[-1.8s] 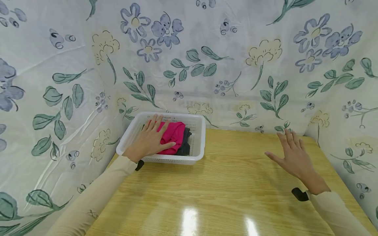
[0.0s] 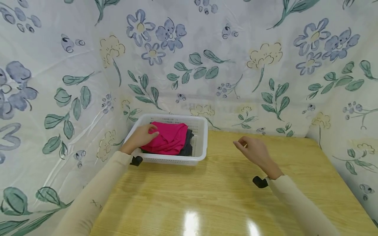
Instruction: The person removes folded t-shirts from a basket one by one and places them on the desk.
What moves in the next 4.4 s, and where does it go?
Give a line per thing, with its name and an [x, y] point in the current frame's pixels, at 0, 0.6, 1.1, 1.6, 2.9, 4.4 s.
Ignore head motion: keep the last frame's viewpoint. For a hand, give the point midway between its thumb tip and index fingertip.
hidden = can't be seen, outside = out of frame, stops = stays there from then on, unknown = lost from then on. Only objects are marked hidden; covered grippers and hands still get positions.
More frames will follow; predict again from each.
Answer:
left hand: [149, 130] [146, 130] [143, 129] [141, 130] [145, 131] [145, 132]
right hand: [225, 144] [206, 140] [193, 139] [179, 140] [169, 133] [164, 136]

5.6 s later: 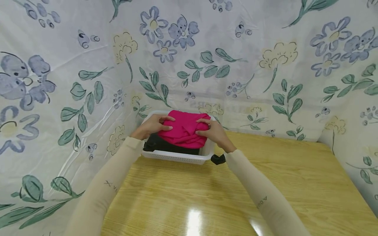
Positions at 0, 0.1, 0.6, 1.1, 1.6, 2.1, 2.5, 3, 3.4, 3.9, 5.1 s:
pink folded t-shirt: [184, 129] [186, 129] [195, 129] [209, 130] [222, 131] [234, 133] [243, 135] [249, 139] [248, 142] [246, 143] [245, 149]
left hand: [165, 124] [166, 124] [175, 124] [186, 125] [198, 127] [209, 129] [217, 131] [224, 135] [223, 138] [222, 139] [219, 146]
right hand: [187, 127] [188, 127] [197, 127] [209, 127] [221, 128] [232, 131] [241, 133] [246, 138] [244, 140] [240, 141] [240, 144]

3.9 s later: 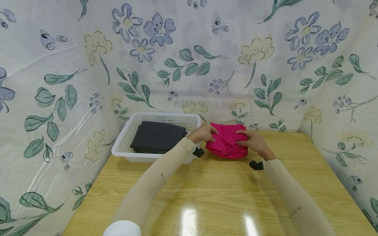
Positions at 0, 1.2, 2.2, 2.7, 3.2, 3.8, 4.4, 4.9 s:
pink folded t-shirt: [227, 140] [227, 146] [219, 147] stops
left hand: [207, 137] [205, 144] [205, 130] [189, 127] [176, 126] [161, 124] [146, 125] [137, 128]
right hand: [225, 137] [226, 140] [221, 130] [205, 127] [190, 127] [174, 131] [165, 136] [162, 139]

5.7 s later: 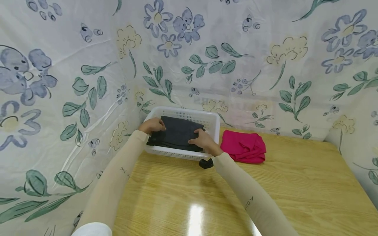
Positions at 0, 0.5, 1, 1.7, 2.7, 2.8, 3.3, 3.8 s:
dark gray folded t-shirt: [178, 133] [177, 133] [177, 132] [182, 130] [200, 127] [203, 127] [215, 127] [229, 128]
left hand: [156, 128] [157, 128] [158, 128] [159, 122] [171, 119] [173, 119] [185, 118] [195, 120]
right hand: [182, 136] [181, 134] [179, 133] [183, 127] [199, 123] [201, 123] [215, 122] [227, 124]

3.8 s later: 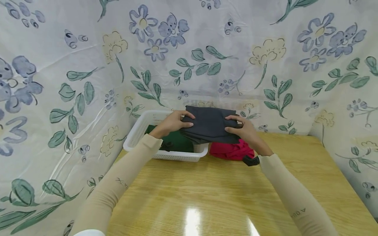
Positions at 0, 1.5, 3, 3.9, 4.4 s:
dark gray folded t-shirt: [210, 125] [249, 131] [279, 141] [283, 146] [280, 147]
left hand: [184, 121] [218, 128] [252, 139] [255, 145] [252, 147]
right hand: [215, 123] [252, 130] [281, 142] [285, 146] [283, 147]

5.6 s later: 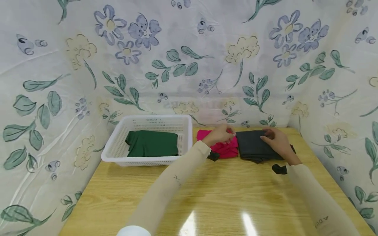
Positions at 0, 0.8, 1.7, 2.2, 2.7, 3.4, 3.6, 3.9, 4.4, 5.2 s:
left hand: [224, 135] [199, 131] [170, 133] [155, 131] [143, 130] [134, 131] [131, 131] [128, 134] [129, 138] [133, 140]
right hand: [251, 132] [223, 128] [190, 130] [173, 132] [161, 136] [155, 143] [153, 146] [156, 146] [154, 148] [154, 145]

